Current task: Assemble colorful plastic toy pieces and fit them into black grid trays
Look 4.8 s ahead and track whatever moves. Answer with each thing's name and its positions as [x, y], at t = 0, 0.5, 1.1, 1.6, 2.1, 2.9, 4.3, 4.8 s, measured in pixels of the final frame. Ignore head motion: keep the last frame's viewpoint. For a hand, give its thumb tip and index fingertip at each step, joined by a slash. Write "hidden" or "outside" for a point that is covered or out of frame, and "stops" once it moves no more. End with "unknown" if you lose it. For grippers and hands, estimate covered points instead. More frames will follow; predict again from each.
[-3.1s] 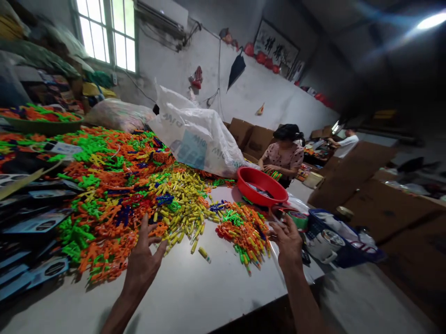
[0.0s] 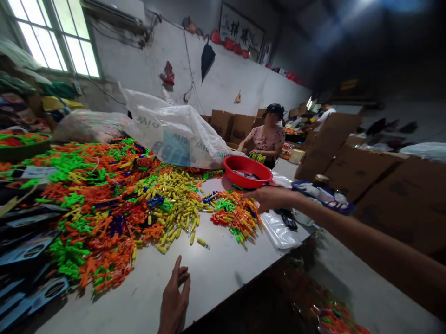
yellow toy pencil piece: [203, 243] [203, 243] [203, 243] [201, 245] [195, 240] [194, 239] hidden hidden
left hand: [187, 275]/[180, 257] [189, 273]/[181, 255] [188, 274]/[182, 256] [172, 267]/[176, 256] [155, 226]/[153, 225] [190, 242]/[189, 242] [133, 253]/[132, 249] unknown
right hand: [261, 210]/[242, 201] [255, 211]/[235, 191] [302, 322]/[285, 308] [203, 247]/[202, 243] [199, 243]/[196, 240] [194, 238]/[196, 243] [221, 215]/[223, 214] [198, 237]/[193, 228]

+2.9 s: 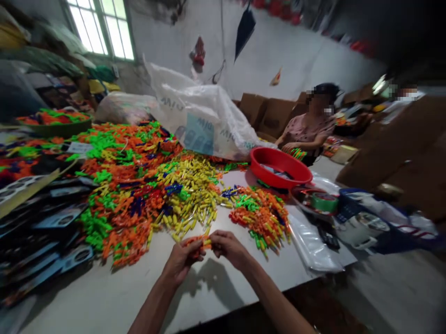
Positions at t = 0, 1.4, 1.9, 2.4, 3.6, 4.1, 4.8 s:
left hand: [203, 244]/[202, 242] [146, 239]/[145, 234] unknown
right hand: [208, 240]/[210, 245] [241, 216]/[244, 214] [212, 233]/[208, 223] [200, 242]/[202, 236] [228, 242]/[232, 239] [191, 230]/[191, 226] [183, 240]/[189, 239]

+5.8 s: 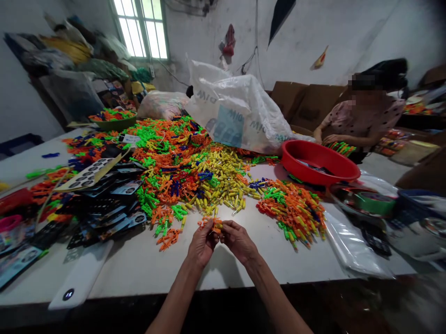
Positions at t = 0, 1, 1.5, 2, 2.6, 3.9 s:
left hand: [215, 219]/[213, 223] [197, 232]/[194, 223] [184, 231]/[189, 224] [206, 216]/[201, 219] [210, 220]/[207, 221] [175, 206]/[175, 207]
right hand: [224, 225]/[223, 225] [271, 199]/[274, 197] [237, 213]/[231, 211] [220, 223]/[222, 224] [225, 226]/[226, 224] [225, 212]/[227, 212]

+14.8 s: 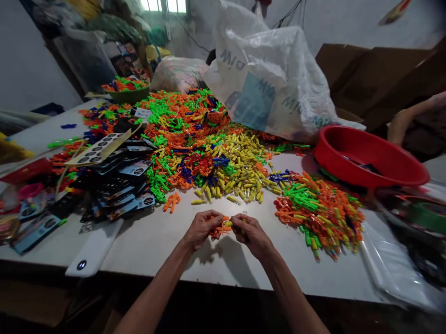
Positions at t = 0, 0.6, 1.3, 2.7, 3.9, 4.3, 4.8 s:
orange plastic toy piece: [171, 201] [171, 201] [171, 201] hidden [216, 229] stops
right hand: [232, 219]/[236, 226] [223, 224]/[226, 221] [229, 225]/[231, 228] [234, 220]/[233, 230] [231, 223]/[228, 233] [230, 220]/[228, 230] [228, 224]/[227, 236]

